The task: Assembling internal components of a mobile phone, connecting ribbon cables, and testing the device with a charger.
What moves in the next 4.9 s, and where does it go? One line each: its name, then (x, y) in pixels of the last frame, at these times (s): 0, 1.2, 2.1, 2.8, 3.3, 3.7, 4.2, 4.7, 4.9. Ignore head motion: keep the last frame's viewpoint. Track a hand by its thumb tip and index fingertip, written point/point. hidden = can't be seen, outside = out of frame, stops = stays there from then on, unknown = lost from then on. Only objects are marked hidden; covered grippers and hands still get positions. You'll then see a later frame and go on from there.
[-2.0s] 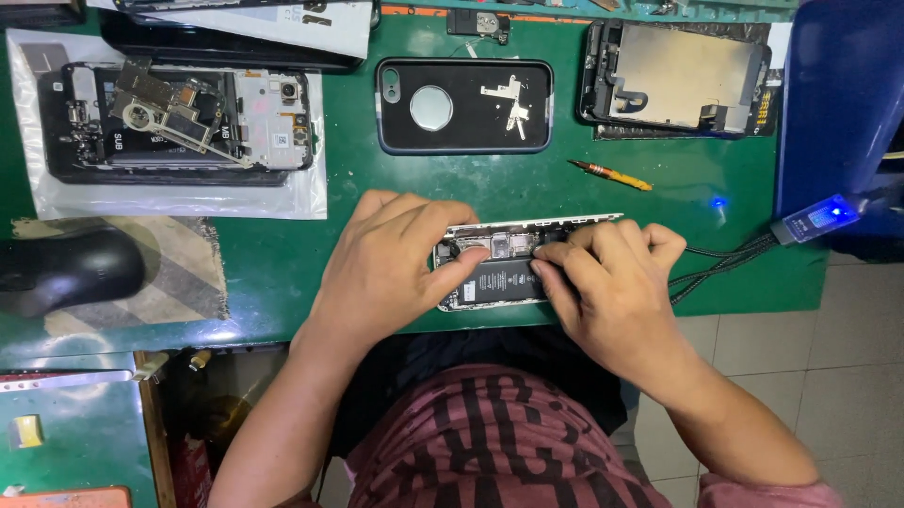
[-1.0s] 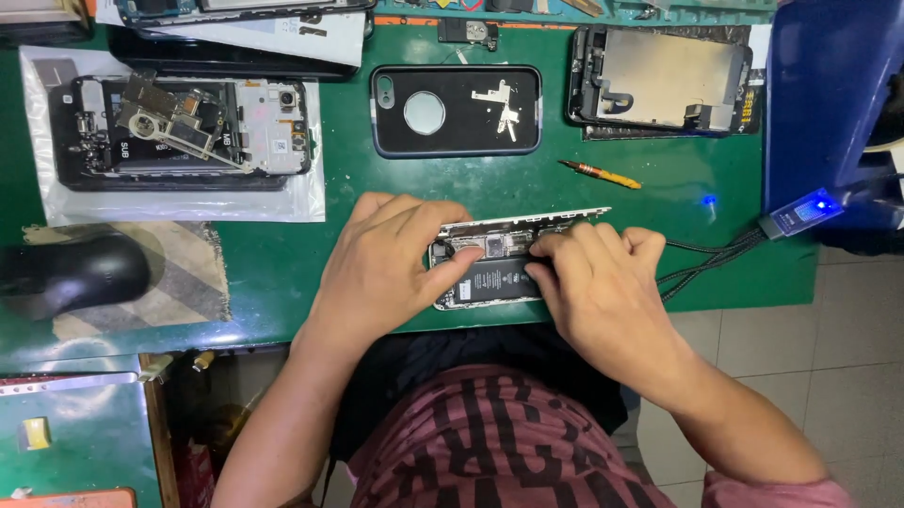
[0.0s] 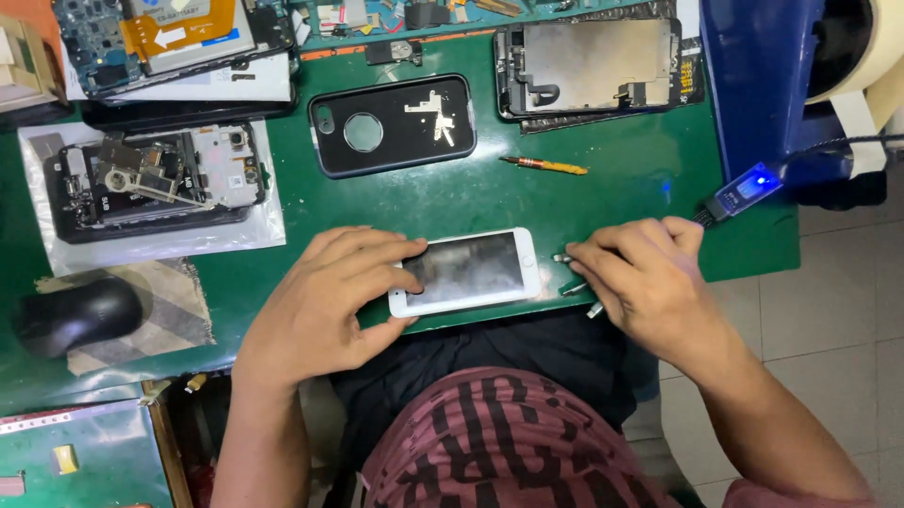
white iPhone body with battery: (463, 275) (468, 280) (468, 294) (469, 297) (469, 298) (469, 299) (470, 301) (463, 311) (458, 314)
white iPhone screen assembly: (463, 271) (468, 279) (468, 292) (469, 295) (469, 296) (469, 297) (470, 299) (463, 309) (458, 312)
multi-head charging cable with blue-lit USB meter: (709, 214) (704, 229) (705, 245) (706, 247) (706, 246) (706, 246) (706, 248) (700, 251) (694, 252)
left hand: (413, 316)/(416, 292) (412, 328)/(359, 211) (409, 341)/(362, 218) (416, 340)/(368, 235) (416, 340)/(366, 239) (416, 340)/(368, 240) (417, 342)/(370, 241) (405, 344)/(364, 245) (404, 350)/(361, 249)
right hand: (574, 256)/(569, 253) (555, 270)/(554, 261) (549, 291)/(553, 280) (555, 289)/(554, 279) (556, 289)/(554, 279) (554, 290)/(555, 281) (554, 290)/(554, 284) (545, 295)/(549, 282) (545, 288)/(550, 282)

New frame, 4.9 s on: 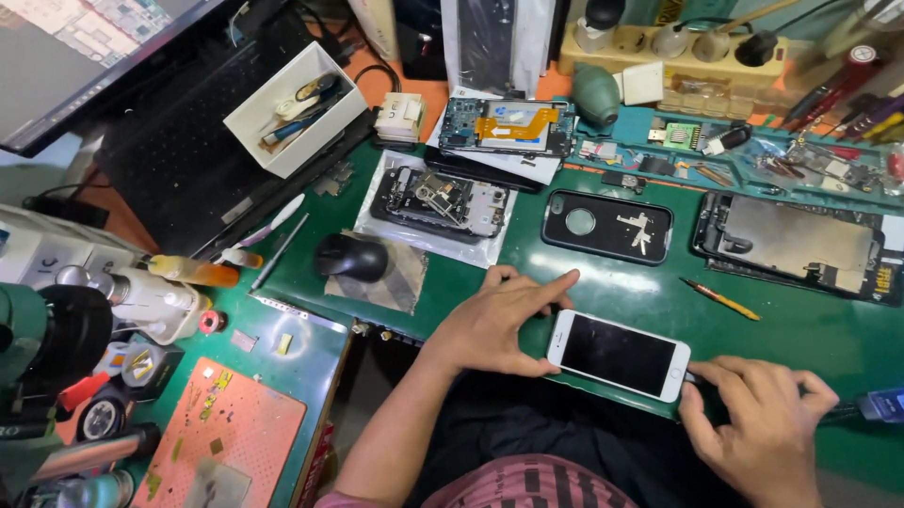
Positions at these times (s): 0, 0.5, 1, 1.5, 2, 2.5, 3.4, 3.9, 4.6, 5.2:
white iPhone body with battery: (617, 356) (615, 355) (623, 351) (623, 351) (624, 351) (623, 352) (632, 348) stops
white iPhone screen assembly: (617, 354) (615, 353) (623, 350) (623, 350) (624, 350) (623, 351) (632, 347) stops
multi-head charging cable with blue-lit USB meter: (856, 409) (854, 408) (864, 401) (866, 399) (865, 398) (861, 399) outside outside outside (898, 420)
left hand: (552, 372)/(573, 275) (552, 370)/(571, 274) (558, 369)/(577, 269) (558, 366)/(577, 270) (559, 368)/(579, 270) (557, 368)/(578, 270) (567, 358)/(589, 265) stops
right hand: (689, 380)/(696, 377) (688, 378)/(694, 373) (688, 377)/(696, 370) (691, 376)/(697, 371) (690, 376)/(696, 372) (689, 378)/(696, 373) (879, 377)/(898, 368) (820, 380)/(825, 364) (747, 385)/(746, 376) (732, 380)/(735, 380)

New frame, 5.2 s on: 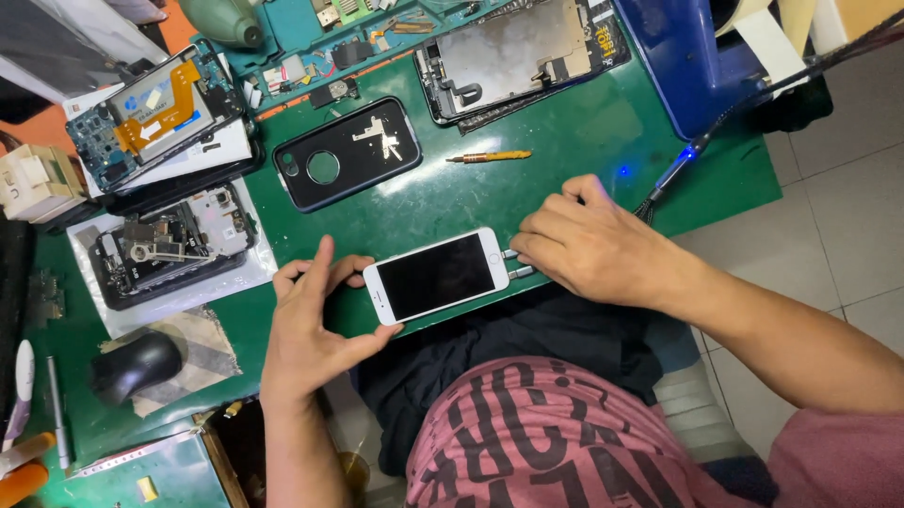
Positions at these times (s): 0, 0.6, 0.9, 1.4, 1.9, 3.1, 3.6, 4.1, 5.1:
white iPhone body with battery: (436, 277) (428, 282) (429, 283) (429, 285) (421, 260) (417, 271) (418, 279) (415, 278) (429, 286)
white iPhone screen assembly: (436, 275) (428, 280) (428, 282) (429, 283) (421, 258) (416, 269) (417, 278) (414, 277) (431, 290)
multi-head charging cable with blue-lit USB meter: (653, 199) (651, 200) (657, 216) (658, 211) (660, 219) (637, 198) (628, 211) (622, 216) (629, 202)
left hand: (395, 325)/(323, 233) (392, 331)/(309, 237) (393, 333)/(312, 236) (391, 332)/(313, 236) (380, 300)/(327, 239) (401, 318)/(370, 243) (394, 319)/(383, 244) (393, 321)/(378, 244) (407, 317)/(414, 276)
right hand: (518, 253)/(527, 245) (513, 255)/(509, 249) (523, 282)/(527, 275) (514, 264)/(510, 253) (513, 242)/(507, 227) (495, 245)/(489, 232) (506, 252)/(493, 229) (505, 254)/(494, 229) (512, 257)/(508, 249)

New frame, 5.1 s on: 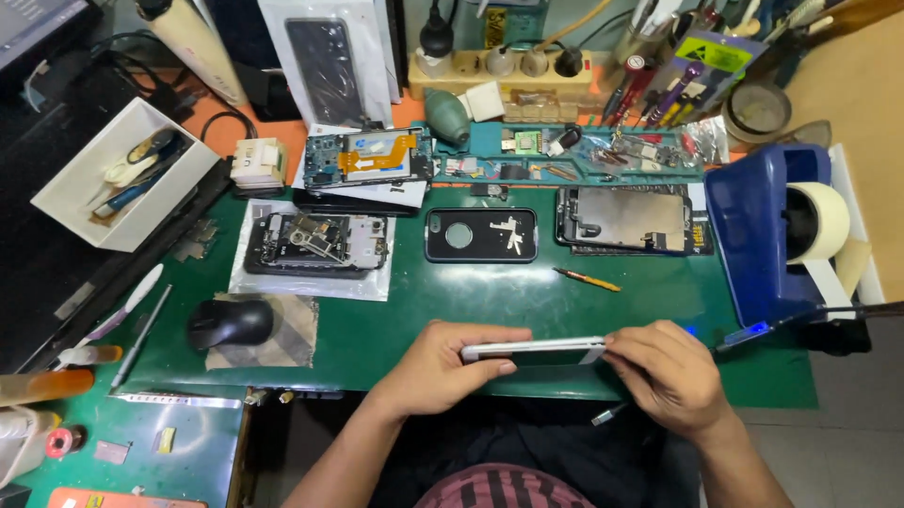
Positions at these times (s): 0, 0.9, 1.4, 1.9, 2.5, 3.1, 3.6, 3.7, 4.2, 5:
white iPhone body with battery: (534, 351) hidden hidden hidden (515, 316) (518, 322) (512, 324) (511, 323) (508, 324) (493, 319)
white iPhone screen assembly: (534, 356) hidden hidden hidden (514, 316) (517, 321) (512, 323) (511, 322) (509, 324) (504, 280)
multi-head charging cable with blue-lit USB meter: (718, 346) hidden hidden (769, 456) (702, 341) (696, 320) (787, 323) (789, 333) (803, 395) (803, 395)

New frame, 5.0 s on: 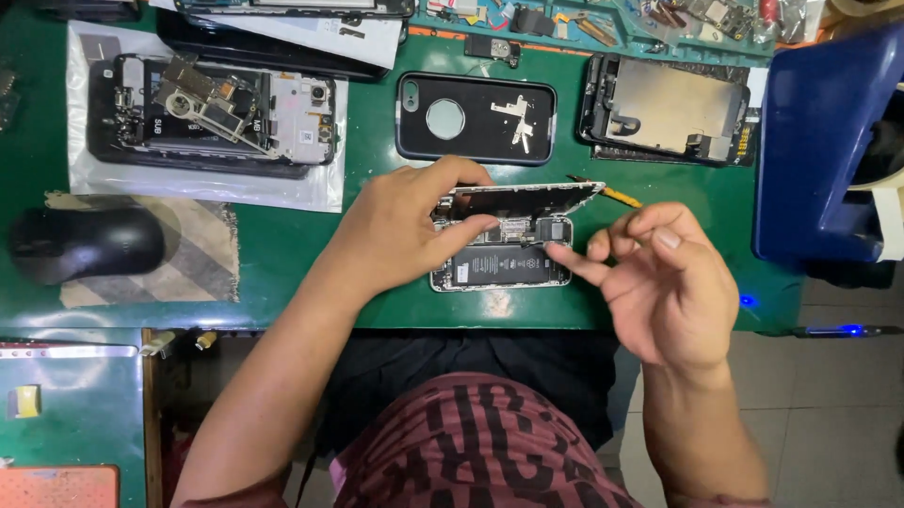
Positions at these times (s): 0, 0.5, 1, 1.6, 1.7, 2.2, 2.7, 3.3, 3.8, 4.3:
white iPhone body with battery: (501, 257) (505, 248) (510, 246) (512, 245) (511, 246) (509, 246) (521, 256) (527, 234) (524, 238) (524, 248)
white iPhone screen assembly: (517, 200) (530, 205) (532, 207) (532, 203) (529, 200) (529, 199) (539, 225) (690, 102) (677, 111) (679, 104)
left hand: (490, 225)/(485, 186) (506, 220)/(489, 198) (508, 219)/(490, 198) (508, 219)/(492, 193) (509, 219)/(492, 189) (510, 220)/(491, 188) (529, 225)/(514, 209) (530, 228)/(502, 140) (513, 283)/(503, 207) (512, 288)/(500, 209)
right hand: (655, 234)/(639, 234) (648, 210)/(624, 216) (649, 205)/(623, 211) (652, 206)/(628, 212) (653, 208)/(632, 212) (651, 207)/(625, 209) (556, 232)/(578, 190) (663, 150)/(749, 85) (668, 151)/(719, 83) (675, 144)/(725, 66)

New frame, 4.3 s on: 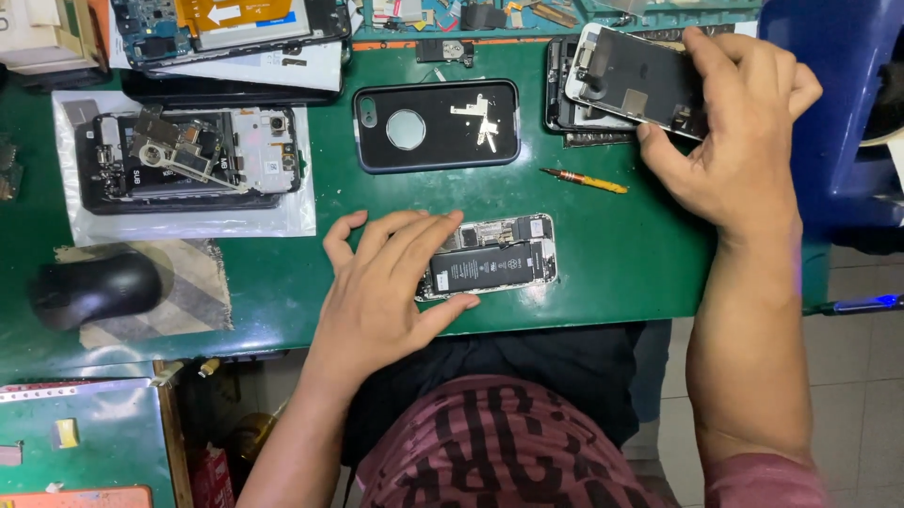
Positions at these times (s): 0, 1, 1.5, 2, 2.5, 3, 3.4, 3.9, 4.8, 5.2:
white iPhone body with battery: (483, 257) (471, 248) (459, 250) (458, 250) (457, 252) (453, 255) (452, 254) (453, 253) (458, 254) (467, 256)
small orange screwdriver: (586, 181) (609, 215) (534, 237) (522, 236) hidden hidden hidden hidden (531, 233) (564, 142)
left hand: (478, 298)/(456, 220) (469, 288)/(457, 216) (462, 287)/(449, 213) (464, 290)/(448, 213) (462, 292)/(448, 214) (461, 295)/(446, 214) (461, 294)/(446, 213) (462, 292)/(446, 210) (467, 298)/(447, 212) (488, 171)/(479, 135)
right hand: (643, 126)/(685, 36) (613, 217)/(609, 208) (527, 245)/(533, 231) (515, 243)/(517, 228) (514, 239)/(533, 238) (505, 248)/(522, 235) (511, 242)/(495, 220) (512, 245)/(501, 217) (533, 243)/(515, 217) (543, 150)/(542, 132)

